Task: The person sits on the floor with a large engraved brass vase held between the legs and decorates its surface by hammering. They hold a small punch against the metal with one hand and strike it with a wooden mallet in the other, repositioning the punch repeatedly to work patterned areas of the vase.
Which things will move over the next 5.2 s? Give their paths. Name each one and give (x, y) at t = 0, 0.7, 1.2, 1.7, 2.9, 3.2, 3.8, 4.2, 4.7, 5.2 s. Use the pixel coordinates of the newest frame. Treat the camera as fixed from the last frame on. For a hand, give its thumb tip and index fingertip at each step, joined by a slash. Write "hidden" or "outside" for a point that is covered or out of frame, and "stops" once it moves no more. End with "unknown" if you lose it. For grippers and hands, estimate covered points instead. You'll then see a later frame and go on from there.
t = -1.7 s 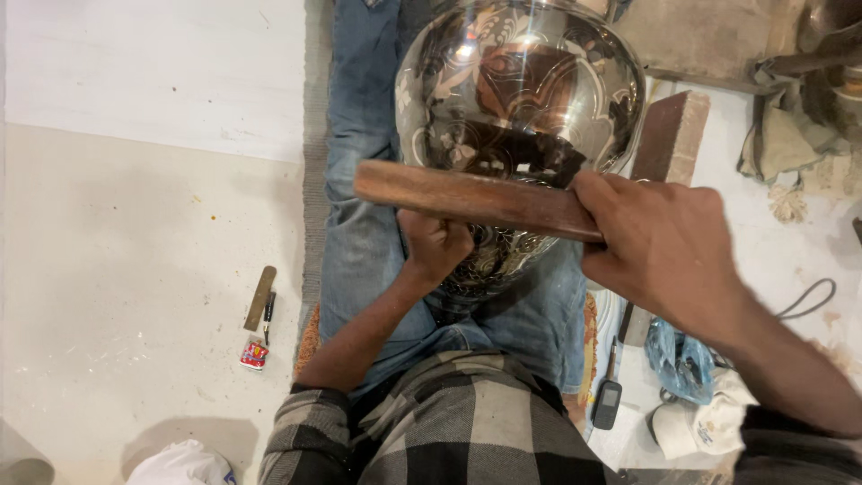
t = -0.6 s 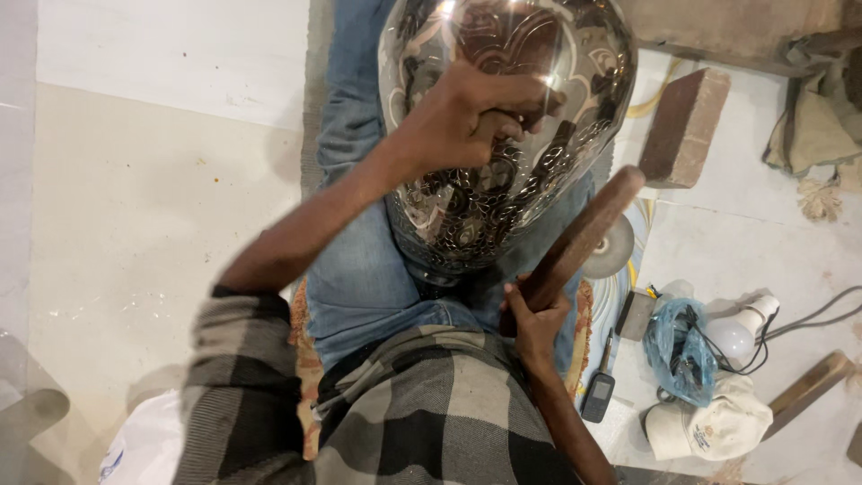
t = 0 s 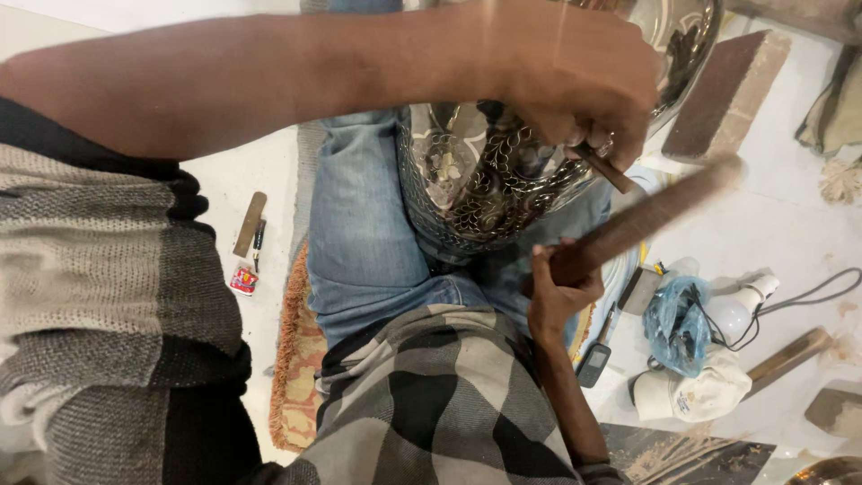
wooden mallet stick: (638, 222) (616, 226) (670, 244) (693, 156) (632, 169) (753, 226) (664, 169) (610, 234) (602, 192) (541, 142)
small metal punch: (602, 168) (584, 176) (590, 168) (594, 124) (591, 138) (598, 142) (593, 161) (576, 180) (513, 153) (481, 167)
left hand: (586, 131)/(593, 156) (573, 140)/(585, 179) (579, 135)/(586, 158) (530, 125)/(604, 111) (522, 114)/(598, 121) (529, 124)/(606, 125) (540, 136)/(607, 157) (546, 132)/(587, 171) (498, 150)/(516, 123) (468, 158)/(484, 139)
right hand: (541, 245)/(563, 240) (563, 229)/(583, 230) (571, 232)/(587, 236) (649, 201)/(672, 218) (543, 229)/(562, 217) (615, 227)/(639, 224) (607, 230)/(628, 238) (564, 240)/(575, 243) (526, 246)/(545, 239) (579, 213)/(606, 185)

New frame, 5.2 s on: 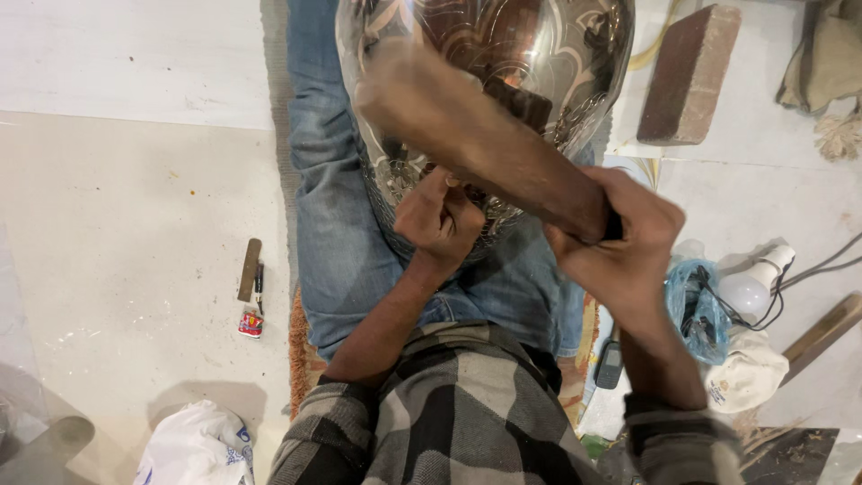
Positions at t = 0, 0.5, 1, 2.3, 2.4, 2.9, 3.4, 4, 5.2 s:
wooden mallet stick: (501, 151) (418, 167) (662, 179) (521, 177) (487, 168) (449, 166) (400, 172) (437, 172) (555, 229)
small metal punch: (453, 183) (490, 178) (530, 173) hidden hidden hidden hidden hidden (520, 210)
left hand: (440, 176)/(450, 157) (467, 179)/(463, 182) (471, 178)/(530, 170) (446, 177)/(460, 163) (447, 181)/(449, 188) (444, 182)/(443, 206) (453, 189)/(449, 182) (442, 179)/(454, 176) (468, 189)/(526, 202)
right hand: (552, 213)/(570, 181) (582, 161)/(585, 165) (589, 239)/(612, 220) (616, 220)/(639, 203) (600, 211)/(623, 186) (585, 205)/(586, 175) (556, 184)/(567, 179) (575, 192)/(587, 179) (533, 269)/(549, 263)

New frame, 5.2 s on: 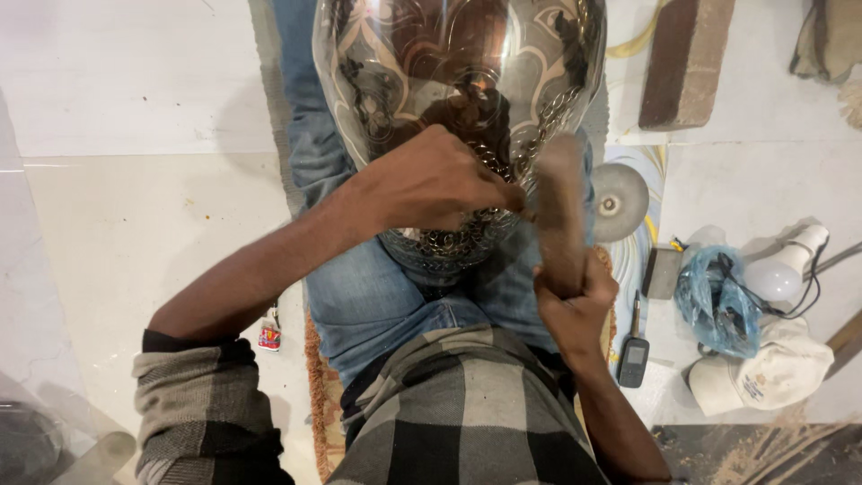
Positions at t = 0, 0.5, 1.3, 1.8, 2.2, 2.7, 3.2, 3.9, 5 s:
wooden mallet stick: (562, 226) (569, 215) (559, 214) (599, 200) (606, 179) (500, 147) (529, 180) (509, 175) (467, 145)
small metal punch: (519, 210) (508, 194) (514, 184) (525, 187) (519, 177) hidden hidden hidden hidden
left hand: (465, 193)/(524, 201) (460, 185)/(518, 189) (453, 178)/(508, 166) (464, 177)/(527, 179) (465, 185)/(518, 167) (443, 190)/(462, 178) (451, 197)/(453, 197) (456, 198)/(461, 191) (444, 165)/(450, 140)
right hand: (542, 268)/(558, 261) (579, 271)/(596, 264) (540, 270)/(564, 263) (581, 234)/(595, 229) (593, 219)/(611, 218) (615, 203)/(620, 176) (574, 197)/(595, 174) (564, 186)/(571, 172) (594, 185)/(585, 142)

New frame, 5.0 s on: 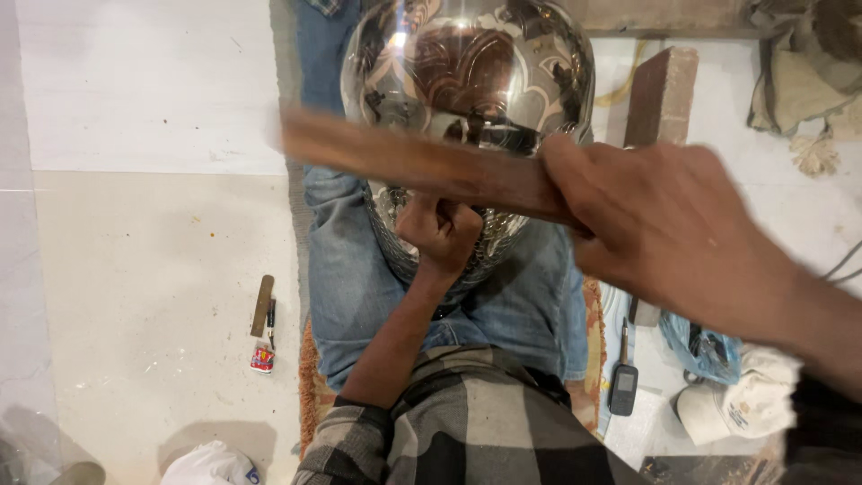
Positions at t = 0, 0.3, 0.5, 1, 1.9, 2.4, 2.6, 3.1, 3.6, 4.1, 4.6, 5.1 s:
wooden mallet stick: (471, 172) (485, 161) (475, 155) (397, 170) (572, 120) (506, 176) (505, 166) (533, 189) (573, 233) (532, 168) (616, 190) (600, 175)
small metal punch: hidden hidden hidden hidden (492, 176) (493, 178) (494, 178) (495, 180) (505, 199) (507, 196) (510, 193) (511, 185)
left hand: (446, 193)/(453, 170) (450, 180)/(460, 162) (451, 187)/(466, 161) (454, 197)/(453, 191) (454, 186)/(488, 159) (452, 201)/(478, 187) (441, 204)/(485, 179) (455, 174)/(497, 168) (454, 175)/(511, 190) (450, 181)/(501, 161) (460, 184)/(513, 183) (463, 191)/(508, 177)
right hand: (586, 211)/(578, 172) (578, 201)/(568, 164) (579, 213)/(578, 166) (562, 220)/(550, 185) (561, 208)/(583, 176) (561, 261)/(575, 230) (555, 253)/(567, 221) (505, 272)/(524, 250) (520, 284)/(542, 271) (581, 248)/(591, 218) (553, 251)/(567, 239) (590, 237)/(604, 221)

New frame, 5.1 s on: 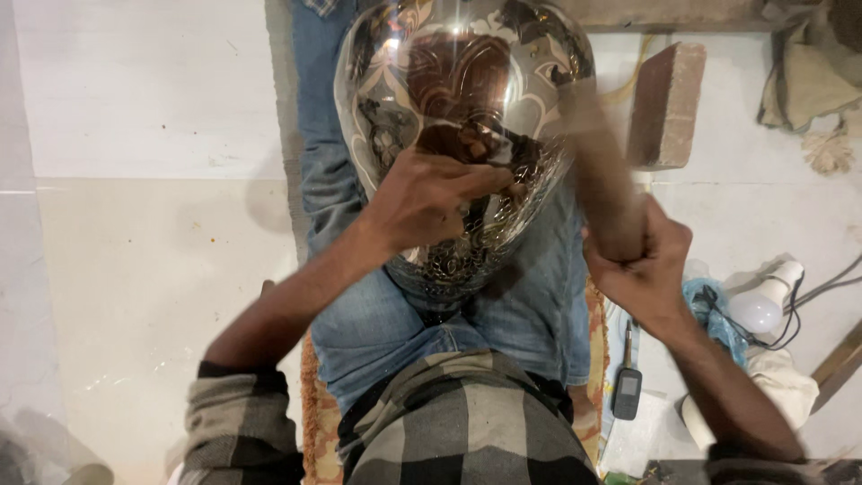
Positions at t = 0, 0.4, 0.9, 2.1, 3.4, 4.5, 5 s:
wooden mallet stick: (602, 178) (516, 158) (412, 168) (490, 181) (612, 218) (603, 202) (666, 234)
small metal punch: (510, 189) (472, 191) hidden hidden (482, 176) (515, 201) (529, 195)
left hand: (462, 194)/(507, 181) (455, 202)/(472, 166) (458, 209)/(458, 205) (445, 210)/(452, 196) (470, 182)/(484, 161) (462, 190)/(515, 188) (467, 190)/(526, 195)
right hand: (592, 241)/(606, 224) (611, 216)/(616, 175) (567, 196)/(565, 170) (568, 198)/(565, 152) (535, 267)/(550, 258) (584, 257)/(599, 243) (576, 270)/(594, 266)

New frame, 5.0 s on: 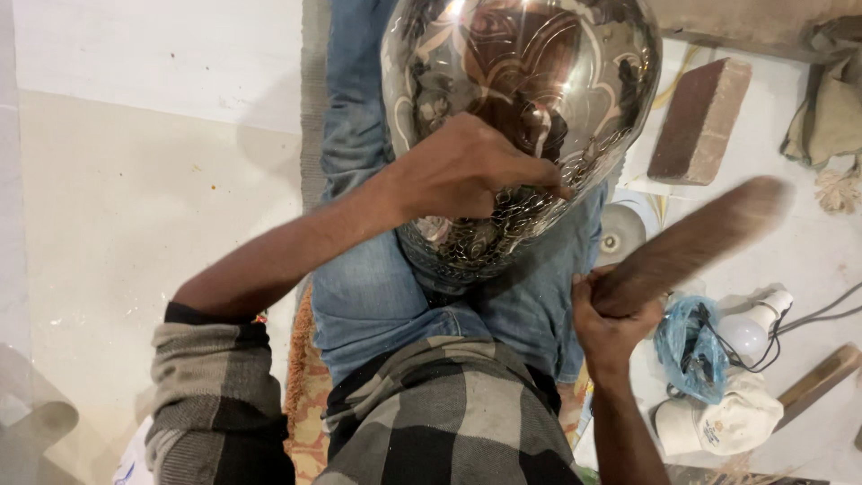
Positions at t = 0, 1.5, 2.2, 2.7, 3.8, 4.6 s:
wooden mallet stick: (680, 249) (498, 133) (609, 209) (687, 248) (586, 296) (532, 150)
small metal punch: (556, 190) (496, 184) (532, 174) (546, 205) (526, 200) (486, 184)
left hand: (492, 176)/(554, 189) (478, 192)/(497, 158) (521, 174)/(544, 155) (490, 187)/(544, 189) (495, 168)/(543, 192) (475, 184)/(478, 168)
right hand: (584, 271)/(602, 270) (615, 197)/(636, 165) (515, 271)/(531, 259) (567, 277)/(586, 273) (519, 274)/(525, 278) (542, 224)/(573, 197)

